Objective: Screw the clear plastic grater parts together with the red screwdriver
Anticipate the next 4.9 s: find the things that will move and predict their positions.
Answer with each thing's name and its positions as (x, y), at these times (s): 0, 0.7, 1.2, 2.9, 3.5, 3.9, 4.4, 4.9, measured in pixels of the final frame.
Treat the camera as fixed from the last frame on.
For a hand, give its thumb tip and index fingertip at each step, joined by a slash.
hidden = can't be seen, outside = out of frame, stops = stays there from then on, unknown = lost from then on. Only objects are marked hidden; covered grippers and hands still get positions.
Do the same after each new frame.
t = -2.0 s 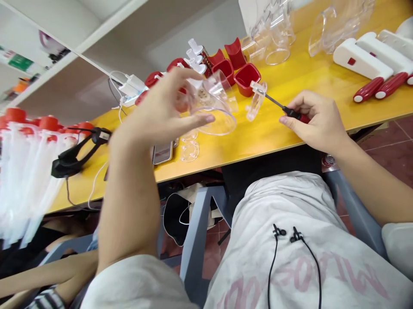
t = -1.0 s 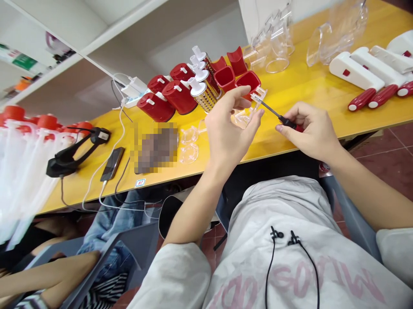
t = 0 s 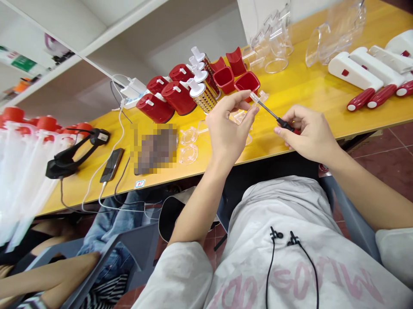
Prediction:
red-handled screwdriver: (282, 123) (303, 105) (297, 108) (305, 107) (300, 109) (299, 109) (289, 115) (306, 103)
clear plastic grater body: (240, 122) (240, 122) (240, 122) (240, 122) (240, 122) (240, 122) (244, 122) (260, 111)
small curved clear plastic clip: (256, 101) (242, 57) (249, 60) (176, 96) (186, 117) stops
left hand: (260, 101)/(252, 94) (244, 73)/(241, 59) (243, 80)/(247, 72) (186, 103)/(162, 85) (187, 120)/(186, 118) (198, 117)/(195, 105) (240, 135)/(223, 112) (234, 141)/(206, 98)
right hand: (266, 133)/(283, 129) (284, 117)/(300, 113) (285, 118)/(296, 114) (278, 115)/(282, 112) (278, 121)/(283, 118) (278, 122)/(282, 118) (273, 132)/(276, 117) (284, 114)/(290, 116)

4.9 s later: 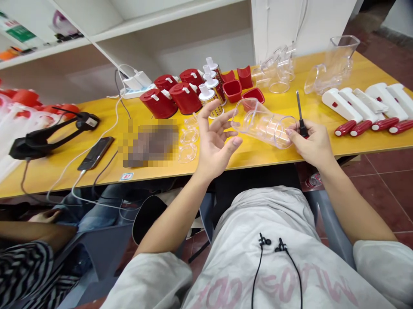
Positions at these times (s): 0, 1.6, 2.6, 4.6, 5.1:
red-handled screwdriver: (302, 124) (333, 96) (332, 70) (370, 24) outside
clear plastic grater body: (263, 124) (306, 85) (300, 64) (290, 73) (275, 77)
clear plastic grater body: (332, 69) (332, 69) (332, 69) (335, 62) outside
left hand: (239, 147)/(219, 106) (262, 154)/(265, 154) (280, 103)/(268, 75) (268, 96)/(272, 62) (260, 133)/(257, 121)
right hand: (282, 131)/(287, 132) (314, 103)/(316, 106) (307, 77)/(317, 77) outside/(368, 36) outside

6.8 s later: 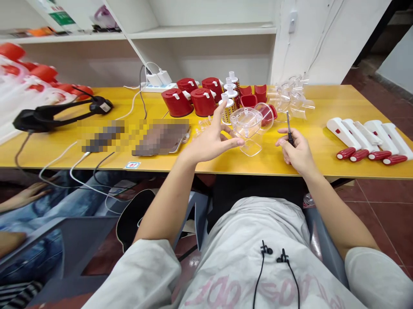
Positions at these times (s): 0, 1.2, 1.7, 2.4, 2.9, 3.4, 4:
red-handled screwdriver: (290, 136) hidden (280, 136) (279, 149) (278, 149) (281, 151) (281, 155)
clear plastic grater body: (248, 126) (246, 140) (244, 140) (246, 135) (246, 135) (248, 136) (250, 138)
left hand: (242, 148)/(231, 105) (239, 143)/(244, 123) (249, 148)/(253, 125) (255, 153)/(250, 119) (261, 148)/(251, 119) (263, 150)/(253, 120) (265, 152)/(256, 122)

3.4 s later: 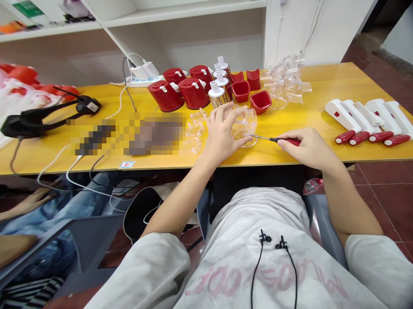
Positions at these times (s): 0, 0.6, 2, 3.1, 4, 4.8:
red-handled screwdriver: (276, 140) (276, 143) (282, 138) (280, 129) (280, 131) (280, 133)
right hand: (278, 142)/(274, 147) (273, 144)/(288, 158) (284, 143)/(283, 138) (284, 117)/(290, 124) (281, 122)/(288, 125) (279, 129)/(284, 125)

